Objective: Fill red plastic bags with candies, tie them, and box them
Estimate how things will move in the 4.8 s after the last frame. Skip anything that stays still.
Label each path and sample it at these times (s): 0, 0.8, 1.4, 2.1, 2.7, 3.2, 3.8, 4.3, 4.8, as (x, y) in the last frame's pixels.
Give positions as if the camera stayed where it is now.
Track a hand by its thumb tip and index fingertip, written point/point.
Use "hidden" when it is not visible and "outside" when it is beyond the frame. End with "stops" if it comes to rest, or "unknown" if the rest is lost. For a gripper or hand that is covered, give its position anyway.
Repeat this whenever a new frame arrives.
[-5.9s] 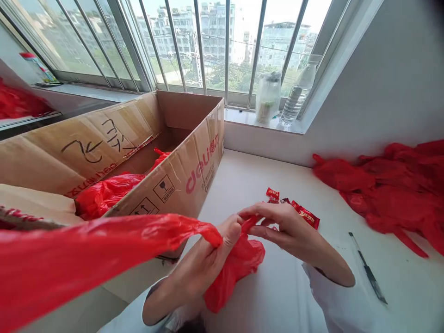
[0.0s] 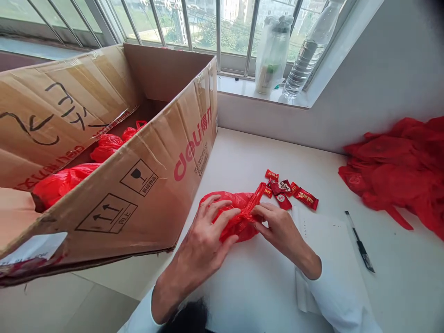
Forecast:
red plastic bag of candies: (234, 215) (239, 222) (242, 227) (254, 244) (256, 232) (262, 233) (256, 234) stops
red wrapped candy: hidden hidden hidden hidden (276, 169) (273, 170) (250, 220) (249, 215) hidden
left hand: (230, 226)/(241, 209) (237, 238)/(240, 228) (202, 256)/(214, 257) (221, 303)/(233, 305) (237, 276)/(250, 251) (242, 263)/(247, 255) (238, 268)/(246, 275) (234, 260)/(245, 262) (237, 269)/(248, 273)
right hand: (254, 219)/(255, 223) (256, 230)/(252, 224) (307, 228)/(310, 217) (278, 268)/(271, 224) (303, 232)/(293, 233) (269, 171)/(273, 171) (266, 225)/(244, 213) (277, 217)/(250, 211) (276, 220)/(261, 215)

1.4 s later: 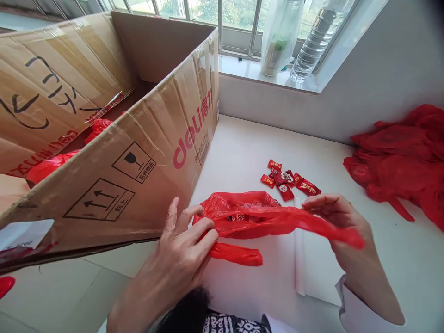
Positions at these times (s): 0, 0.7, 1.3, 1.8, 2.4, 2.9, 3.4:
red plastic bag of candies: (243, 217) (254, 234) (257, 223) (262, 223) (256, 224) stops
red wrapped candy: hidden hidden (280, 158) (275, 160) (250, 210) (249, 206) hidden
left hand: (202, 245)/(214, 247) (221, 290)/(233, 292) (237, 265)/(251, 241) (243, 252)/(248, 244) (238, 257)/(247, 264) (234, 249)/(245, 252) (238, 258)/(249, 262)
right hand: (309, 218)/(313, 207) (277, 256)/(272, 214) (306, 222)/(296, 224) (270, 162)/(275, 161) (267, 215)/(244, 203) (278, 207)/(250, 201) (277, 211)/(261, 205)

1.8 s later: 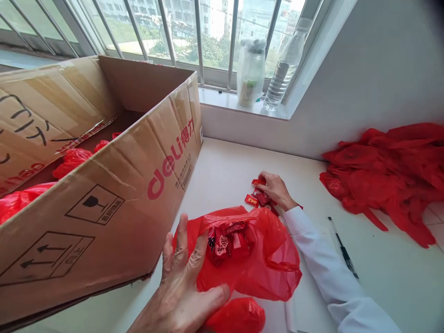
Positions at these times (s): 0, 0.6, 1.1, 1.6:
red plastic bag of candies: (246, 254) (239, 256) (239, 251) (237, 255)
red wrapped candy: (259, 182) (234, 240) (233, 234) hidden
left hand: (224, 294)/(229, 284) (217, 303)/(228, 310) (213, 293)/(226, 294) (217, 305)/(229, 308)
right hand: (255, 183)/(259, 183) (252, 243)/(228, 232) (263, 233)/(235, 228) (260, 239)/(245, 233)

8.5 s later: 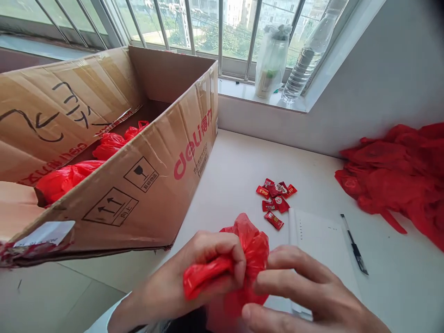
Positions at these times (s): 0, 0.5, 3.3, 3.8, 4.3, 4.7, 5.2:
red plastic bag of candies: (239, 259) (211, 253) hidden hidden hidden hidden hidden
red plastic bag of candies: hidden hidden hidden hidden (302, 192) (231, 232) (232, 227)
left hand: (246, 285)/(242, 292) (217, 255)/(224, 270) unknown

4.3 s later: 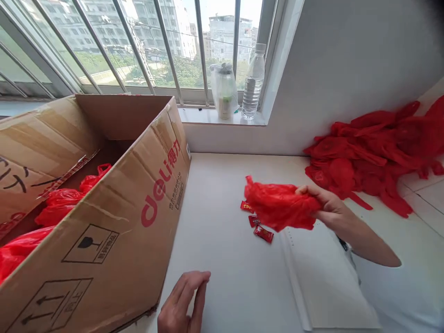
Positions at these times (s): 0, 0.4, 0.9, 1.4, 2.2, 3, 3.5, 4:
red plastic bag of candies: (281, 205) (222, 271) (223, 264) (230, 259) (228, 270) (218, 281) (219, 296) (215, 273)
left hand: (200, 283)/(208, 275) (211, 273)/(220, 260) (213, 265)/(215, 265) (208, 306)/(204, 272) (199, 290)/(201, 296) (168, 295)/(162, 283) (150, 314)/(127, 296) outside/(272, 329)
right hand: (303, 207)/(298, 202) (249, 255)/(242, 251) (247, 249)/(241, 259) (278, 278)/(264, 243) (263, 270)/(263, 264) unknown

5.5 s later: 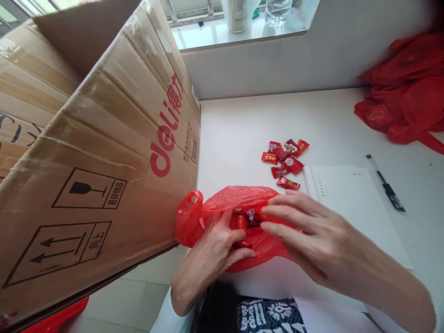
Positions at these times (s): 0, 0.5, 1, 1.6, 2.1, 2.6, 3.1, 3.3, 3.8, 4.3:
red plastic bag of candies: (239, 227) (250, 221) (246, 210) (242, 219) (232, 219) (244, 221) (240, 223) (243, 219) (245, 221) (247, 222)
red wrapped candy: (275, 147) (275, 147) (275, 147) (275, 147) (275, 147) (272, 146) (272, 144) (262, 209) (256, 213) (256, 213)
left hand: (255, 252)/(245, 251) (246, 228)/(238, 244) (241, 228)/(236, 200) (242, 234)/(234, 196) (234, 228)/(229, 197) (233, 229)/(241, 211) (225, 240)/(238, 226) (227, 236)/(239, 224) (222, 229)/(231, 222) (215, 241)/(226, 223)
right hand: (283, 232)/(262, 228) (282, 214)/(264, 200) (276, 208)/(263, 195) (271, 215)/(269, 219) (256, 221)/(256, 224) (276, 147)/(273, 149) (274, 146)/(275, 146) (263, 199)/(257, 198) (289, 209)/(273, 207) (293, 201)/(285, 187)

